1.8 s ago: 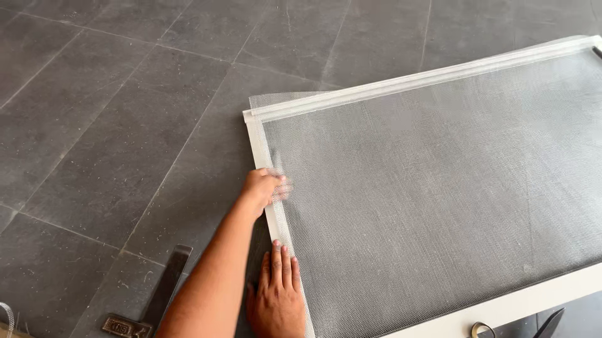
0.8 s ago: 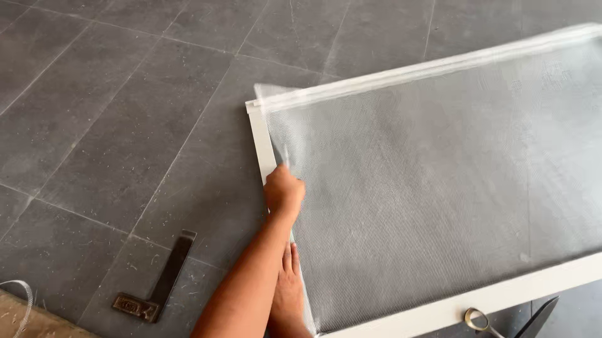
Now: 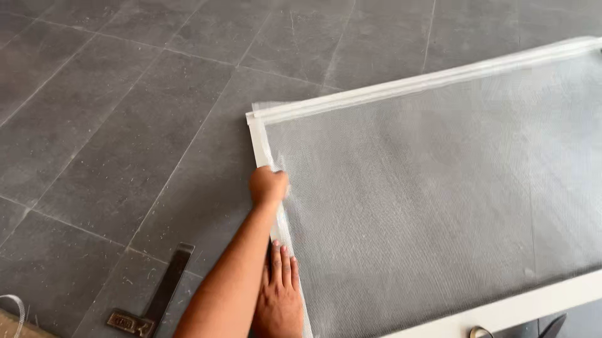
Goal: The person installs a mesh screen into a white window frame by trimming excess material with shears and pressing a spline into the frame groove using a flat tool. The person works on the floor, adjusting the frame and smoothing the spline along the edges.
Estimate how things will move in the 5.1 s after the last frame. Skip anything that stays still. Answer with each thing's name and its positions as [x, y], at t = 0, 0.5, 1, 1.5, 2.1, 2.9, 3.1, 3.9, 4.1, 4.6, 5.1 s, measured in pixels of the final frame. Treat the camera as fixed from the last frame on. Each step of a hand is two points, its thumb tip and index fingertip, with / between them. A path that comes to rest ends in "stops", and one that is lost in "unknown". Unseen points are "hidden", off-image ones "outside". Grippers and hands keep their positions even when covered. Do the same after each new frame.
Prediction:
grey mesh screen sheet: [442, 183] [439, 186] [440, 187] [439, 184] [436, 180] [432, 188] [430, 187] [447, 185] [453, 185] [459, 186] [463, 184]
left hand: [279, 174]/[276, 179] [275, 161]/[270, 163] [272, 156]/[270, 153] [278, 167]/[281, 173] [276, 169]/[282, 176] [276, 165]/[282, 170] [274, 168]/[280, 170] [271, 194]/[261, 172] [284, 230]/[265, 201] [289, 267]/[278, 235] outside/[290, 276]
right hand: [253, 282]/[269, 248] [255, 286]/[268, 253] [259, 282]/[267, 253] [244, 286]/[268, 252] [292, 205]/[309, 185] [304, 223]/[324, 204] [358, 266]/[374, 242] [395, 302]/[411, 277] [400, 305]/[414, 280] [403, 304]/[420, 278] [407, 306]/[423, 279]

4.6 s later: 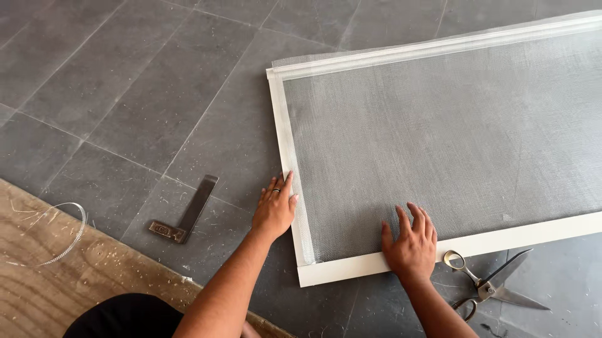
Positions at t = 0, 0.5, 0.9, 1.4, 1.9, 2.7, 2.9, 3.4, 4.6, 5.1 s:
grey mesh screen sheet: [444, 141] [447, 138] [452, 139] [463, 140] [467, 135] [467, 135] [467, 135] [467, 135] [463, 141] [462, 144]
large metal shears: [486, 289] [486, 289] [486, 289] [486, 289] [495, 286] [491, 283] [492, 282] [493, 286] [356, 322] [335, 329]
left hand: [297, 195]/[289, 171] [314, 247]/[297, 199] [313, 255]/[295, 205] [306, 255]/[294, 221] [303, 265]/[291, 233] [305, 256]/[295, 249] [305, 256]/[294, 251] [304, 250]/[299, 249] [311, 252]/[304, 258] [311, 252]/[306, 259]
right hand: [384, 224]/[401, 206] [388, 225]/[403, 207] [389, 227]/[405, 209] [411, 231]/[430, 217] [470, 287]/[494, 281] [462, 294]/[500, 302] [462, 294]/[496, 297] [461, 298]/[498, 303] [368, 328]/outside outside

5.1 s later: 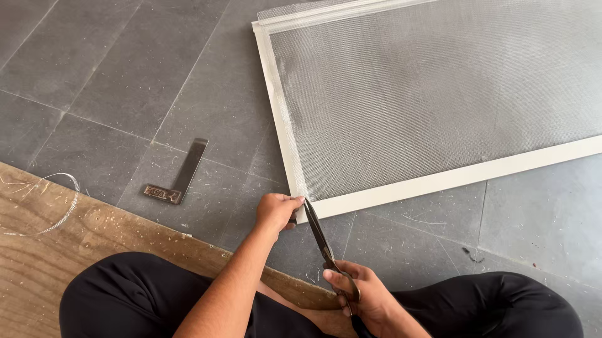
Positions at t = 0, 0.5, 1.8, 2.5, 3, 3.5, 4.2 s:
grey mesh screen sheet: [442, 86] [440, 90] [441, 92] [439, 97] [439, 96] [438, 97] [436, 100]
large metal shears: [329, 260] [329, 258] [323, 241] [319, 232] [317, 233] [313, 222] [312, 220]
right hand: [323, 269]/[327, 271] [317, 272]/[325, 270] [314, 254]/[317, 267] [310, 243]/[316, 259] [302, 250]/[313, 260] [302, 237]/[307, 250] [297, 238]/[306, 251]

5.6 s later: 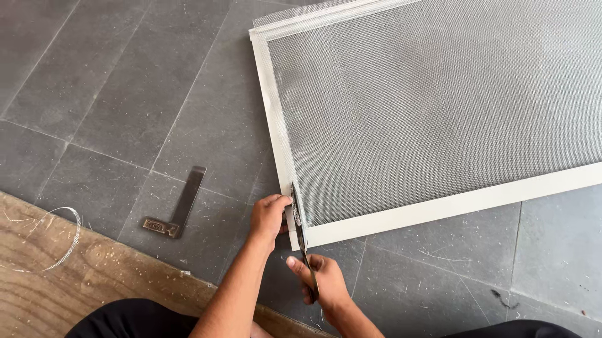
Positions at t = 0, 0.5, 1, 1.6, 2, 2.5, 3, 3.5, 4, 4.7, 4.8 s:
grey mesh screen sheet: [447, 108] [446, 105] [446, 104] [441, 102] [441, 101] [437, 100] [439, 99] [440, 99] [437, 96] stops
large metal shears: [302, 239] [301, 225] [301, 224] [299, 214] [299, 210] [296, 196] [295, 196] [293, 176] [291, 175] [290, 162] [289, 161]
left hand: [288, 199]/[292, 204] [289, 195]/[287, 204] [287, 193]/[284, 203] [287, 189]/[285, 199] [285, 187]/[283, 198] [283, 182]/[282, 193] [280, 180]/[281, 190] [280, 177]/[288, 182] [280, 173]/[286, 178] stops
right hand: [288, 258]/[302, 274] [288, 243]/[300, 258] [287, 243]/[302, 257] [284, 229]/[296, 242] [284, 223]/[294, 238] [281, 204]/[293, 218] [279, 202]/[294, 216] [283, 187]/[286, 196] [277, 185]/[291, 197] [289, 178]/[288, 185] [288, 178]/[287, 185]

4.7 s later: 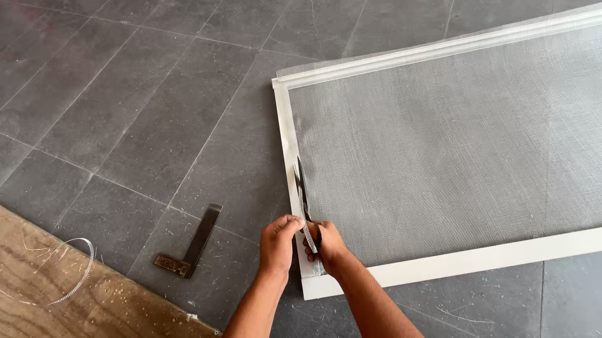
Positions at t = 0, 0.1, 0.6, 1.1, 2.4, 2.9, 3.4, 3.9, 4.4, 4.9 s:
grey mesh screen sheet: [459, 157] [459, 155] [460, 154] [453, 153] [447, 149] [440, 146] [443, 146] [441, 145] [439, 147] [436, 145]
large metal shears: [307, 208] [306, 208] [308, 211] [306, 194] [303, 174] [302, 169] [302, 160] [301, 163] [301, 154] [301, 152]
left hand: [299, 219]/[305, 227] [298, 219]/[304, 226] [298, 217]/[305, 223] [298, 214]/[305, 220] [296, 205]/[303, 210] [293, 202]/[302, 204] [294, 205]/[301, 211] [295, 204]/[301, 210] stops
right hand: [304, 225]/[303, 232] [304, 226]/[302, 232] [297, 224]/[301, 234] [301, 211]/[296, 217] [288, 179]/[298, 199] [287, 176]/[299, 193] [292, 162]/[301, 184] [285, 168]/[298, 187] [288, 157]/[300, 177] [288, 153]/[298, 172]

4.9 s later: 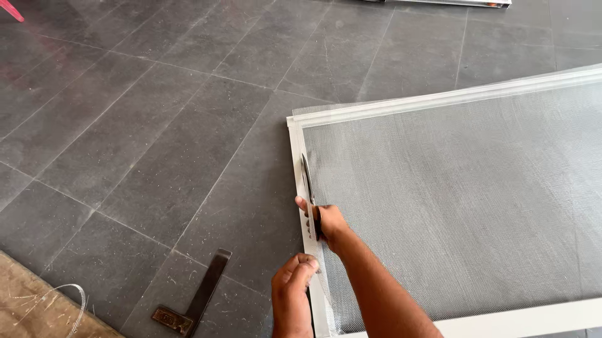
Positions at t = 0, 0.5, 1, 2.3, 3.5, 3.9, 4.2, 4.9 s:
grey mesh screen sheet: [468, 203] [460, 198] [452, 194] [443, 186] stops
large metal shears: [311, 197] [310, 189] [307, 171] [304, 166] [302, 147] [302, 149] [302, 143] [301, 143]
left hand: [312, 262]/[318, 268] [312, 259]/[316, 267] [309, 260]/[314, 267] [317, 241]/[309, 219] [320, 241]/[313, 222] [322, 244]/[314, 223] [322, 247]/[315, 227] [322, 244]/[315, 227]
right hand: [297, 198]/[307, 218] [293, 193]/[308, 210] [292, 172]/[304, 193] [288, 171]/[302, 187] [289, 147]/[299, 166] [289, 153]/[302, 169] [292, 145]/[302, 164] [287, 148]/[301, 164]

